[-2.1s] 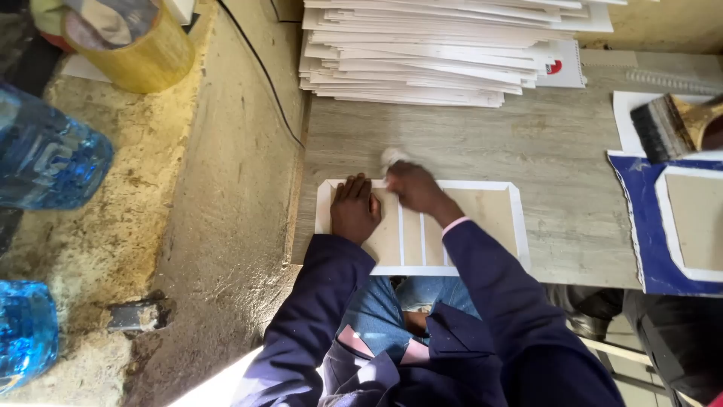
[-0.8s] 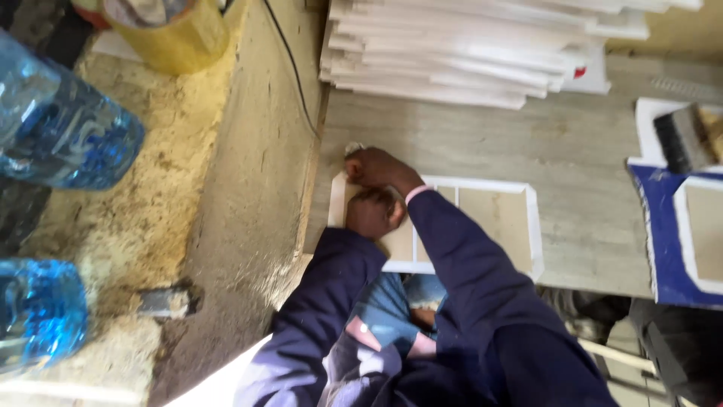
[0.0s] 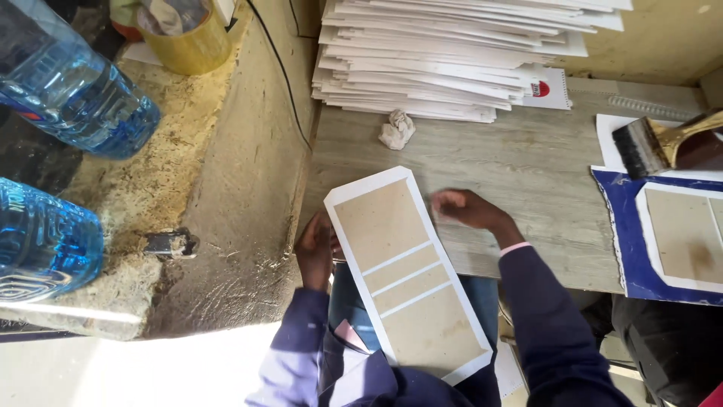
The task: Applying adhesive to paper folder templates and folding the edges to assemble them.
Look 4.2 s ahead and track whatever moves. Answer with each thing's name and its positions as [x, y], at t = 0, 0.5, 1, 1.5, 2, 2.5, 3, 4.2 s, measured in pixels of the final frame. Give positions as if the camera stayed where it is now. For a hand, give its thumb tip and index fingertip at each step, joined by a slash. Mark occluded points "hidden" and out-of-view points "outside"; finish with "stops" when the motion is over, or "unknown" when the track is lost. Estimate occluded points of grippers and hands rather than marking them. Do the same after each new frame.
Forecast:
white paper folder with brown cardboard panels: [407, 278] [408, 260] [415, 249] stops
left hand: [326, 224]/[319, 212] [351, 177]/[350, 170] [372, 158]/[374, 153] [364, 165]/[366, 158] [364, 168]/[361, 159] [360, 170]/[364, 165] [368, 169]/[372, 170] [377, 190]/[378, 180]
right hand: [440, 209]/[430, 204] [445, 168]/[444, 161] [464, 158]/[464, 158] [466, 163]/[460, 160] [456, 165]/[453, 167] [459, 165]/[457, 166] [460, 170]/[449, 168] [394, 197]/[419, 165]

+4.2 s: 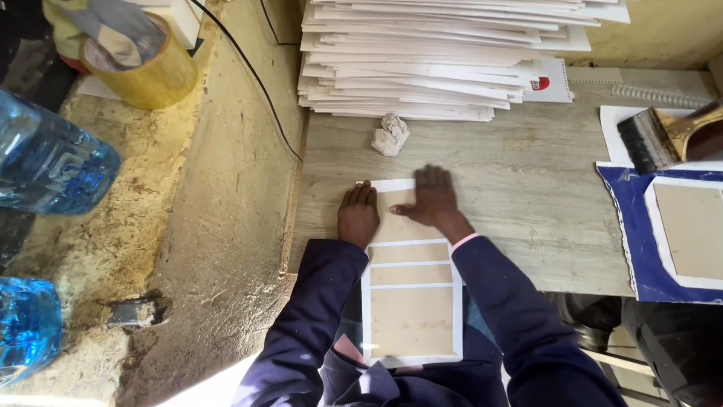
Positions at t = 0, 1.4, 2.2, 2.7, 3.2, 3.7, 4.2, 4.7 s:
white paper folder with brown cardboard panels: [411, 266] [407, 270] [426, 241] [410, 296] [409, 304] [417, 284] [403, 269] [403, 268]
left hand: [373, 201]/[374, 190] [367, 197]/[376, 194] [348, 196]/[355, 191] [366, 200]/[371, 193] [381, 234]/[382, 229] [368, 198]/[371, 191] [352, 180]/[353, 175] [353, 181]/[354, 174]
right hand: [391, 210]/[416, 173] [424, 193]/[409, 185] [525, 195]/[535, 177] [463, 201]/[458, 193] [476, 242]/[464, 237] [492, 212]/[496, 203] [451, 181]/[453, 174] [458, 173]/[449, 174]

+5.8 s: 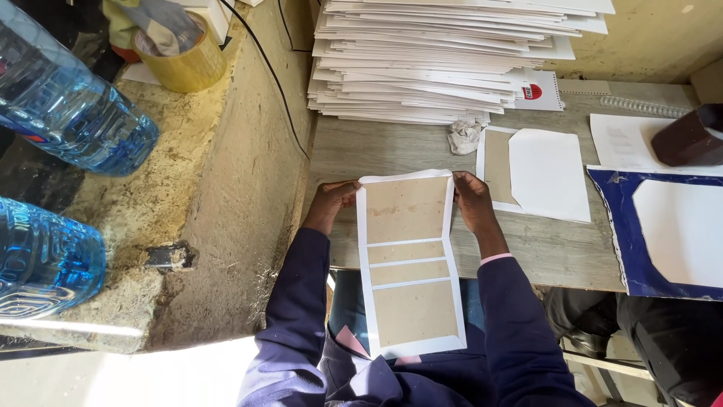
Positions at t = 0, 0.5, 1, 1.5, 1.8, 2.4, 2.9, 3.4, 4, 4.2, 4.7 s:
white paper folder with brown cardboard panels: [408, 261] [406, 264] [404, 266] [403, 264] [406, 262] [406, 262] [406, 262] [409, 262] [419, 91] [389, 179] [386, 196]
crumpled white rag: [464, 137] [464, 137] [464, 137] [464, 137] [463, 129] [406, 161] [438, 169] [449, 182] [465, 216] [490, 212] [402, 203]
left hand: [359, 184]/[359, 183] [357, 186]/[359, 183] [376, 202]/[371, 177] [371, 201]/[371, 184] [376, 201]/[376, 185] [371, 198]/[374, 187] [367, 200]/[372, 193] [357, 266]/[361, 265] [385, 185]/[403, 139] [395, 232]/[409, 210] [379, 198]/[366, 181]
right hand: [457, 176]/[448, 176] [395, 198]/[403, 178] [381, 207]/[387, 195] [385, 202]/[411, 185] [448, 147]/[443, 140] [408, 177]/[406, 170] [440, 183]/[438, 179] [448, 189]/[448, 189] [465, 223]/[463, 218] [501, 216]/[505, 212] [405, 218]/[405, 219]

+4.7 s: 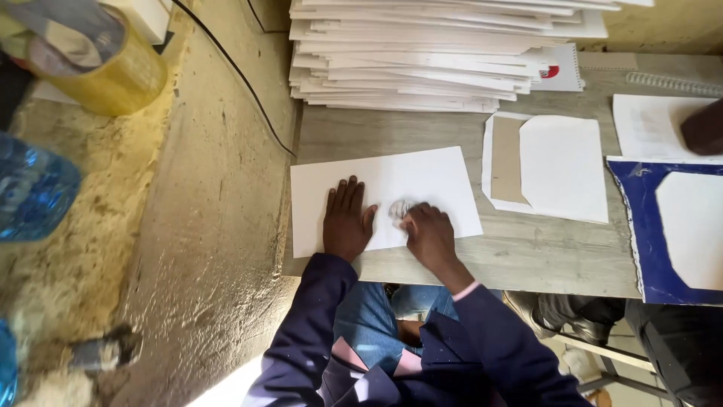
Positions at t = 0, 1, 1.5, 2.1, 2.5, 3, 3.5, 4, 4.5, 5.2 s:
crumpled white rag: [402, 211] [369, 149] [358, 199] [466, 148] [459, 150] [467, 149] [385, 225] [470, 179] [457, 237] [474, 220]
left hand: [376, 205]/[362, 184] [358, 202]/[353, 180] [351, 208]/[341, 179] [358, 199]/[343, 181] [364, 199]/[345, 181] [363, 198]/[347, 181] [363, 198]/[345, 181] [365, 200]/[345, 182] stops
right hand: [405, 224]/[405, 224] [372, 160]/[380, 156] [372, 222]/[371, 214] [467, 158]/[473, 161] [461, 160]/[463, 163] [466, 164]/[470, 164] [389, 241]/[397, 242] [468, 202]/[473, 205] [460, 253]/[454, 240] [478, 236]/[476, 235]

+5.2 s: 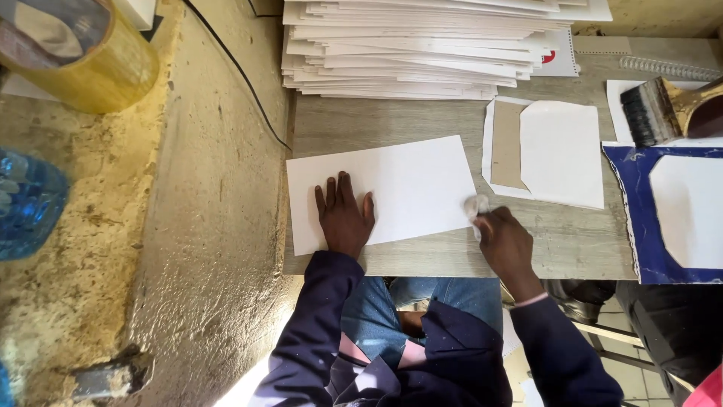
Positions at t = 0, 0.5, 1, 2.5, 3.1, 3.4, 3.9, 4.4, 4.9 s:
white paper folder with brown cardboard panels: [382, 193] [382, 193] [382, 193] [382, 193] [382, 193] [382, 193] [382, 193] [382, 193] [409, 241]
crumpled white rag: [477, 209] [444, 133] [405, 155] [393, 147] [376, 190] [361, 177] [372, 282] [285, 288] [275, 289]
left hand: [369, 192]/[346, 174] [370, 193]/[347, 176] [382, 197]/[370, 187] [340, 202]/[312, 187] [340, 200]/[314, 186] [337, 199]/[314, 186] [398, 293]/[372, 250] [295, 272]/[303, 271] [279, 278]/[288, 267]
right hand: [479, 225]/[476, 224] [445, 140]/[446, 142] [413, 165]/[413, 166] [403, 158]/[401, 157] [385, 204]/[384, 208] [366, 191]/[364, 189] [368, 263]/[368, 265] [332, 296]/[325, 281] [387, 307]/[376, 280]

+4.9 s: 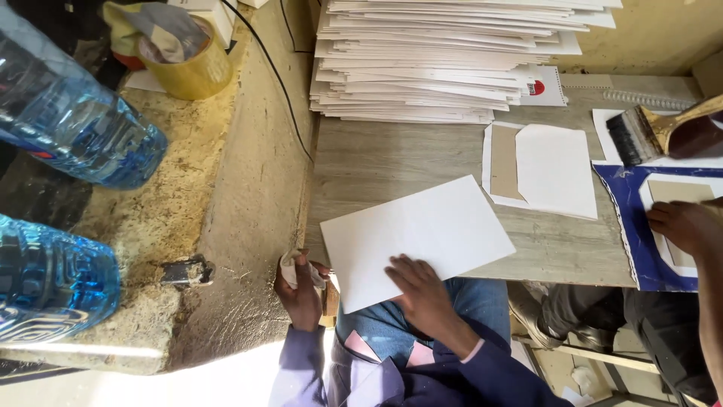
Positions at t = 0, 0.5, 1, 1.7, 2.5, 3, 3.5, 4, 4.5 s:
white paper folder with brown cardboard panels: [416, 242] [566, 133] outside outside outside outside outside outside hidden
crumpled white rag: [296, 269] [351, 221] [356, 222] [356, 221] [355, 209] [408, 161] [373, 195] [446, 161] [446, 161]
second white paper folder with brown cardboard panels: [540, 168] [540, 168] [540, 168] [540, 168] [519, 172] [488, 257] [486, 258] [485, 262] [431, 265]
left hand: [301, 258]/[308, 252] [358, 223]/[348, 216] [362, 224]/[351, 218] [362, 222]/[352, 218] [375, 208]/[361, 217] [427, 177]/[380, 120] [351, 151]/[369, 171] [409, 234]/[402, 270] [389, 263]/[384, 248]
right hand: [395, 298]/[386, 270] [647, 138]/[647, 167] outside [600, 44]/[582, 73] [556, 177]/[559, 178] [526, 246]/[520, 237] [523, 247]/[515, 238] [525, 251]/[517, 242] [474, 232]/[461, 233]

